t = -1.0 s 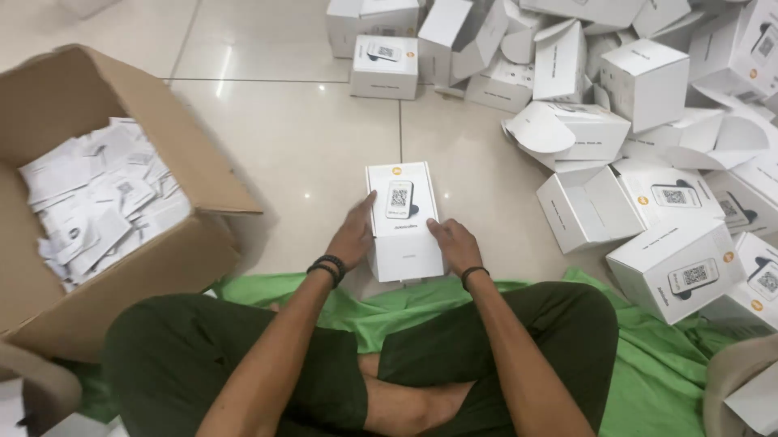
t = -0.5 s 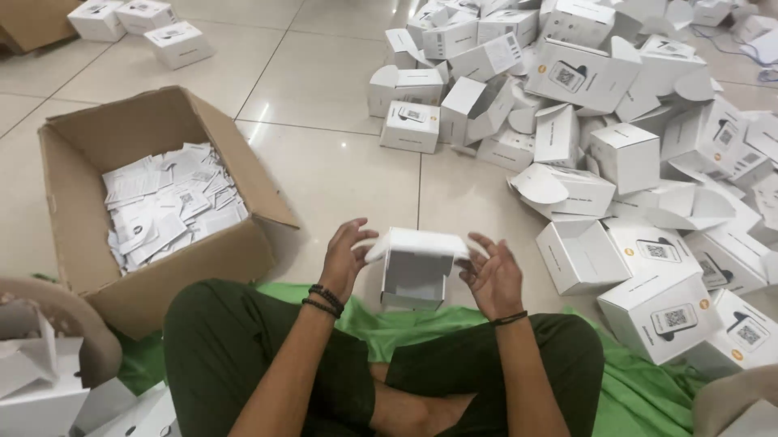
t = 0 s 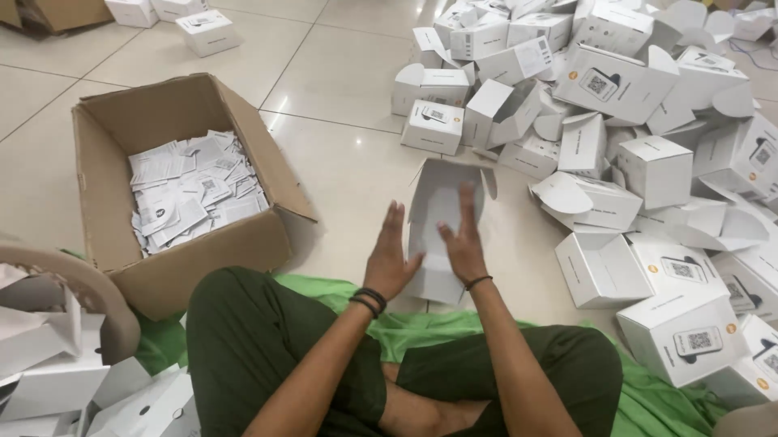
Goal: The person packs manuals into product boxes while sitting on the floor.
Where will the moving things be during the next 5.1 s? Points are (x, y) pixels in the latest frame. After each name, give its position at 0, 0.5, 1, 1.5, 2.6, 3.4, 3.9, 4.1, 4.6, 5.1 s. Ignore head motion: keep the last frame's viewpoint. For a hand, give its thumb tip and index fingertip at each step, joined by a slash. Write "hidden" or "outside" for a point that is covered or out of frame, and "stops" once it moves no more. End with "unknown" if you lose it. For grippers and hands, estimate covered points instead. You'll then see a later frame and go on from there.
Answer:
white product box with hinged lid: (440, 243) (436, 266) (445, 271) stops
bunch of white paper manuals: hidden hidden hidden hidden (209, 165) (221, 163) (230, 167) (223, 162) (226, 162) (250, 159)
left hand: (421, 253)/(396, 204) (413, 287)/(413, 259) (262, 176)/(256, 160) (178, 231)/(176, 227) (216, 201)/(217, 200) (179, 226)/(175, 213) (208, 187)/(210, 178) (234, 186)/(234, 178) (238, 221)/(221, 198) (231, 174)/(219, 155)
right hand: (443, 222)/(477, 185) (421, 256)/(423, 228) (295, 205)/(286, 186) (229, 199)/(224, 196) (218, 186)/(234, 190) (246, 180)/(244, 165) (250, 176)/(252, 162) (247, 173)/(248, 166) (245, 176)/(251, 168) (268, 169)/(267, 165)

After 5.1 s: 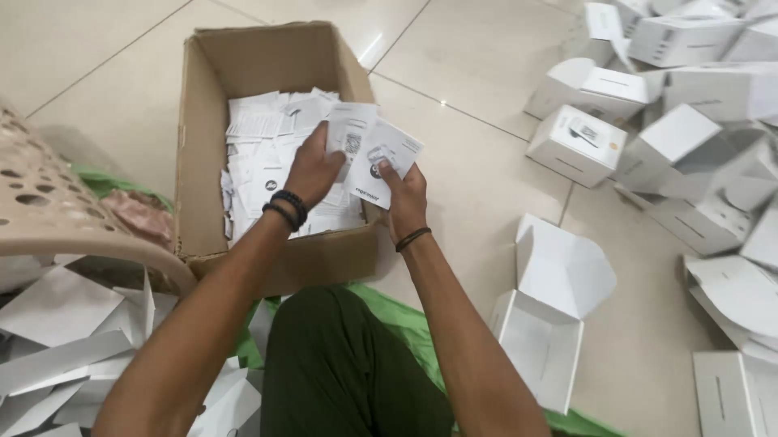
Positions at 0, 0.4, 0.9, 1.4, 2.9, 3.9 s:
white product box with hinged lid: (543, 325) (543, 325) (549, 325) (542, 327) (543, 302) (543, 302)
bunch of white paper manuals: (371, 154) (554, 259) (563, 360) (534, 356) outside hidden
left hand: (338, 155)/(329, 127) (515, 240)/(510, 240) (526, 318)/(513, 309) (518, 322)/(506, 317) outside (556, 385)/(542, 377)
right hand: (383, 162)/(381, 155) (545, 246)/(564, 229) (555, 342)/(581, 320) (530, 329)/(562, 309) unknown

